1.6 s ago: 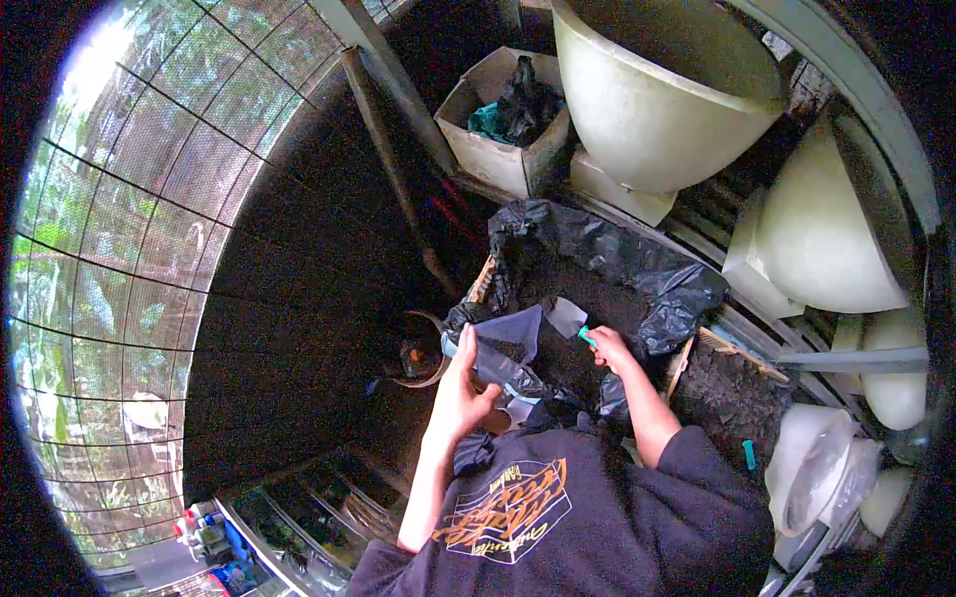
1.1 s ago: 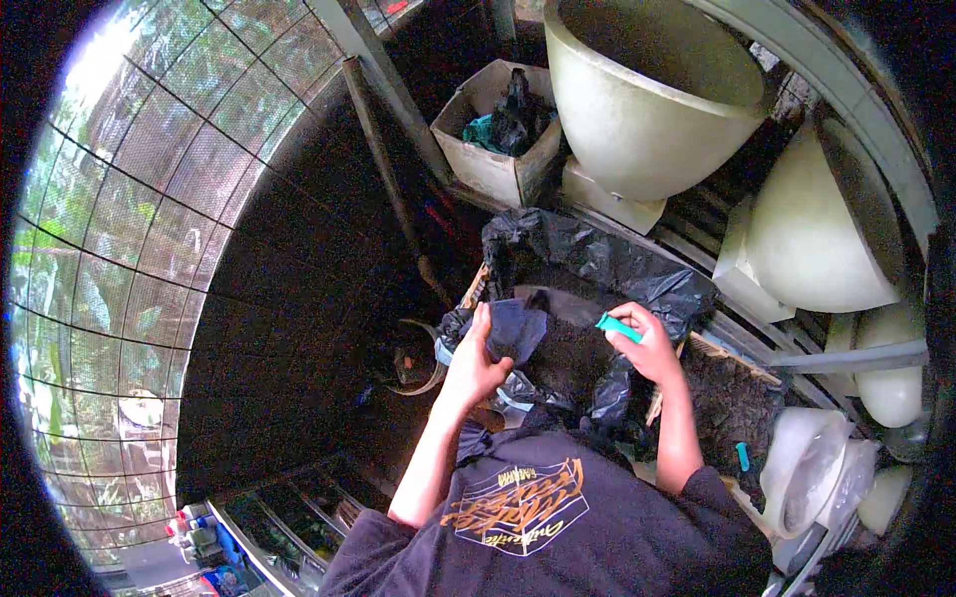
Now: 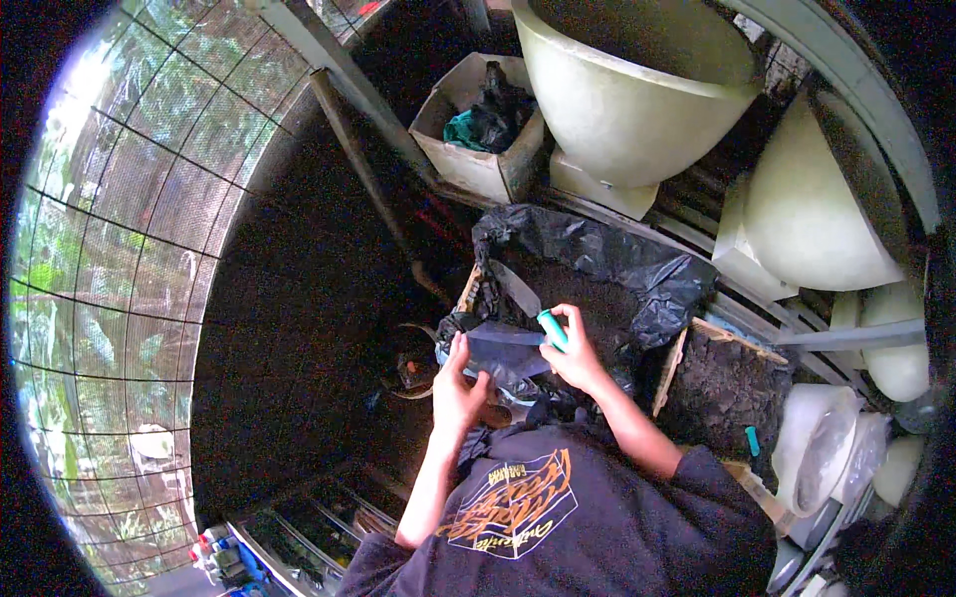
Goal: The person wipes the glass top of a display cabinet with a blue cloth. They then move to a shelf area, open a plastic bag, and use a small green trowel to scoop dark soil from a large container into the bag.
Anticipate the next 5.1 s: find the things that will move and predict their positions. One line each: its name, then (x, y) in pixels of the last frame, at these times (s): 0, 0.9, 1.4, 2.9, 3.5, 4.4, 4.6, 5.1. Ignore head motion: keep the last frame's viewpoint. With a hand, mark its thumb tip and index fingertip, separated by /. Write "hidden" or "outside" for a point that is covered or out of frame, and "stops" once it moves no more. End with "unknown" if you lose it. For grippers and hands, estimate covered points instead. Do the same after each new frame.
clear plastic bag: (505, 358) (517, 367) (511, 367) (497, 375) (515, 341) (495, 375) (497, 373) (510, 354)
small green-handled trowel: (536, 310) (539, 293) (538, 294) (540, 279) (579, 300) (539, 279) (537, 277) (551, 289)
left hand: (484, 373)/(464, 334) (487, 384)/(485, 345) (486, 386)/(477, 343) (478, 406)/(461, 361) (495, 366)/(479, 320) (478, 404)/(457, 363) (482, 404)/(460, 362) (490, 381)/(473, 336)
right hand: (541, 349)/(553, 314) (542, 292)/(544, 309) (543, 296)/(545, 309) (543, 277)/(544, 289) (592, 308)/(592, 301) (541, 276)/(544, 289) (542, 274)/(544, 287) (569, 297)/(567, 301)

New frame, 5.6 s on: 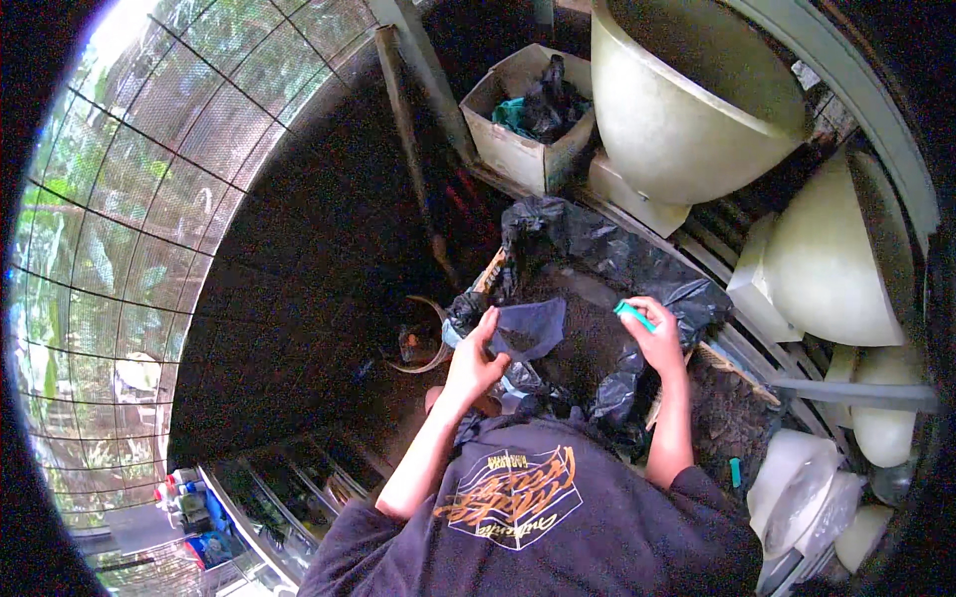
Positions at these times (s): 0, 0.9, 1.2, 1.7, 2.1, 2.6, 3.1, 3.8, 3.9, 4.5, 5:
clear plastic bag: (527, 331) (511, 367) (517, 366) (535, 339) (533, 339) (506, 361) (511, 354) (520, 335) (519, 346) (506, 354) (525, 321)
small green-handled trowel: (614, 304) (573, 326) (568, 326) (597, 312) (602, 299) (545, 270) (556, 279) (599, 293) (583, 295) (556, 281) (592, 296)
left hand: (503, 357)/(494, 310) (484, 401)/(479, 354) (492, 402)/(486, 354) (508, 362)/(501, 318) (508, 369)/(501, 323) (486, 394)/(473, 346) (491, 383)/(481, 338) (502, 365)/(488, 321) (499, 379)/(488, 332) (486, 385)/(474, 339) (509, 346)/(492, 303)
right hand: (622, 317)/(623, 307) (577, 325)/(585, 340) (576, 327)/(576, 336) (607, 319)/(605, 313) (610, 302)/(608, 313) (547, 266)/(547, 280) (567, 284)/(565, 290) (607, 296)/(605, 305) (592, 296)/(590, 306) (560, 281)/(558, 292) (607, 303)/(605, 301)

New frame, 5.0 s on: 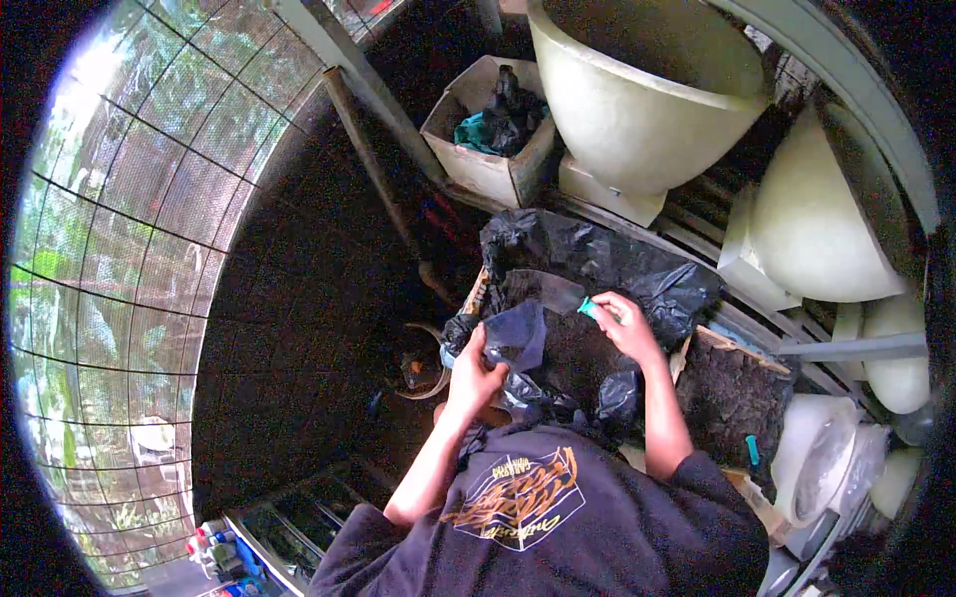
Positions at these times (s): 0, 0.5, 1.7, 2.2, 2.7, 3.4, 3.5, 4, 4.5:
clear plastic bag: (515, 337) (505, 354) (512, 366) (504, 367) (499, 371) stops
small green-handled trowel: (578, 303) (592, 338) (640, 319) (647, 309) (630, 328) (621, 323) (608, 318) (596, 342) (599, 383)
left hand: (503, 365)/(480, 325) (492, 391)/(468, 347) (495, 402)/(481, 352) (483, 408)/(467, 357) (483, 408)/(465, 361) (480, 406)/(462, 359) (480, 406)/(463, 358) (483, 410)/(464, 363) (484, 413)/(463, 366)
right hand: (594, 308)/(593, 306) (591, 340)/(598, 354) (631, 331)/(637, 325) (632, 326)/(641, 316) (631, 332)/(638, 322) (615, 337)/(622, 328) (611, 334)/(618, 326) (602, 342)/(610, 343) (591, 376)/(598, 380)

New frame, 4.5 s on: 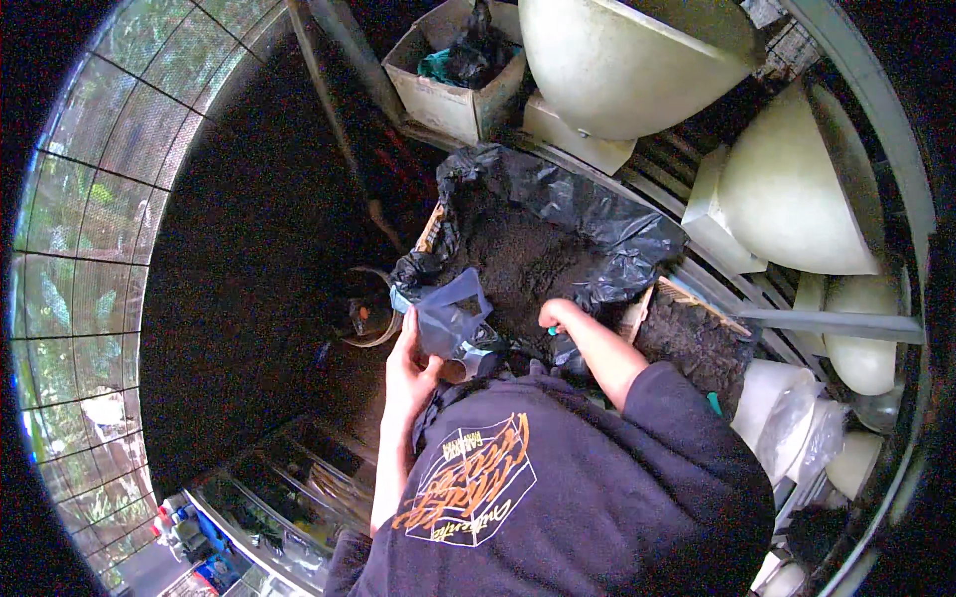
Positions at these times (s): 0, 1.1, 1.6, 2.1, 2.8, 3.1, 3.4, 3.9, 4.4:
small green-handled trowel: (551, 328) (564, 283) (553, 296) (538, 319) (524, 285) (533, 296) (543, 295) (530, 284) (547, 276)
right hand: (542, 322)/(550, 326) (567, 278)/(575, 280) (554, 291)/(560, 293) (536, 313)/(545, 314) (524, 294)/(532, 295) (530, 300)/(539, 317) (543, 299)/(553, 315) (529, 290)/(535, 298) (564, 287)/(557, 286)

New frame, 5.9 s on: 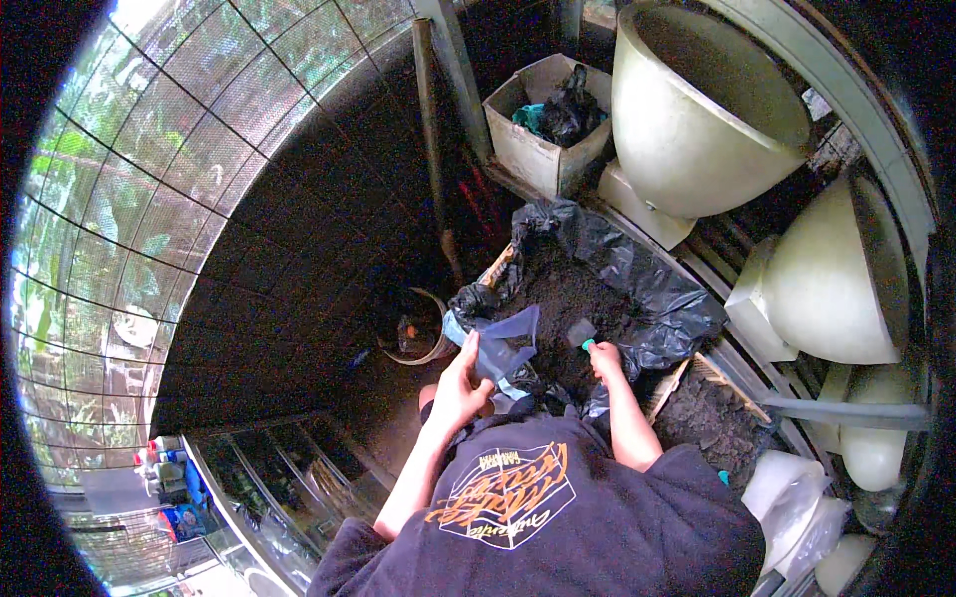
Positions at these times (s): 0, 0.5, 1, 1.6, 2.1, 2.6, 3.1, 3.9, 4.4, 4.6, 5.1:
clear plastic bag: (506, 346) (537, 325) (540, 335) (518, 333) (537, 329) (536, 329) (524, 320) (530, 313) (528, 318) (532, 315) (512, 307)
small green-handled trowel: (586, 340) (621, 321) (568, 356) (580, 352) (574, 344) stops
left hand: (488, 381)/(476, 332) (515, 356)/(507, 305) (532, 368)/(538, 316) (510, 363)/(508, 316) (535, 376)/(546, 328) (519, 363)/(523, 314) (507, 354)/(506, 310) (508, 341)/(512, 293) (514, 353)/(520, 312) (512, 345)/(514, 300) (508, 337)/(505, 294)
right hand: (589, 343)/(590, 352) (633, 338)/(628, 334) (582, 356)/(586, 353) (596, 358)/(607, 351) (586, 349)/(594, 343) (583, 350)/(594, 347) (580, 349)/(588, 346) (584, 352)/(588, 348) (589, 345)/(593, 340) (591, 348)/(596, 342) (594, 353)/(595, 346)

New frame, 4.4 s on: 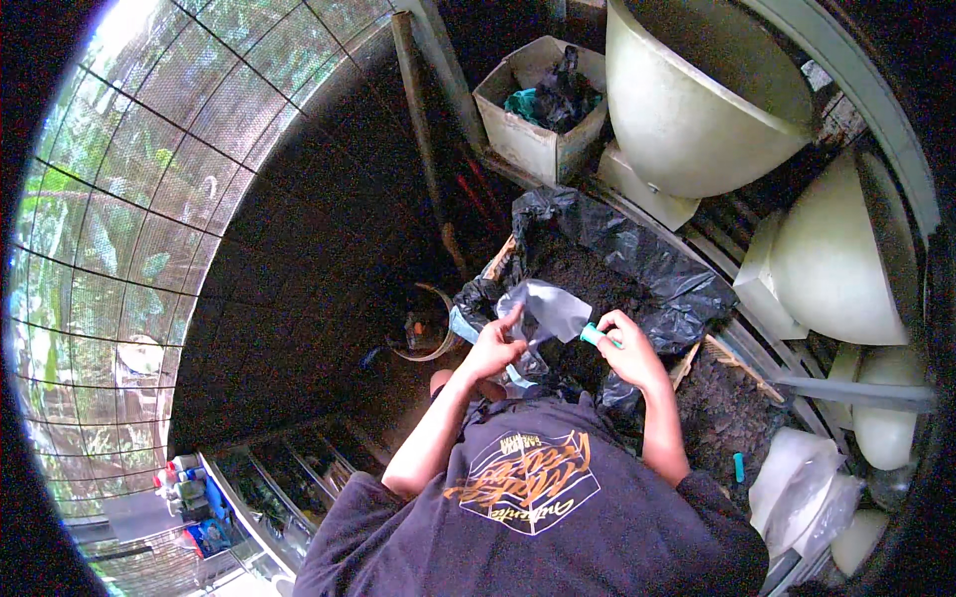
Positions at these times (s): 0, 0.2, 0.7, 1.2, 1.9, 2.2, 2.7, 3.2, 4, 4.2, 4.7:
clear plastic bag: (535, 312) (538, 310) (518, 302) (537, 303) (537, 324) (539, 322) (551, 322) (552, 320) (541, 323) (534, 317) (527, 311)
left hand: (522, 348)/(526, 306) (520, 341)/(520, 295) (516, 333)/(509, 289) (533, 346)/(534, 293) (549, 364)/(562, 319) (540, 355)/(549, 316) (542, 362)/(553, 317) (543, 353)/(551, 311) (538, 365)/(545, 317) (528, 353)/(522, 309) (526, 347)/(528, 298)
right hand: (598, 338)/(602, 333) (600, 341)/(605, 334) (604, 346)/(605, 339) (593, 347)/(597, 338) (577, 342)/(585, 336) (584, 349)/(589, 337) (592, 342)/(595, 334) (581, 343)/(587, 336) (581, 341)/(585, 335) (584, 345)/(586, 335) (586, 356)/(579, 332)

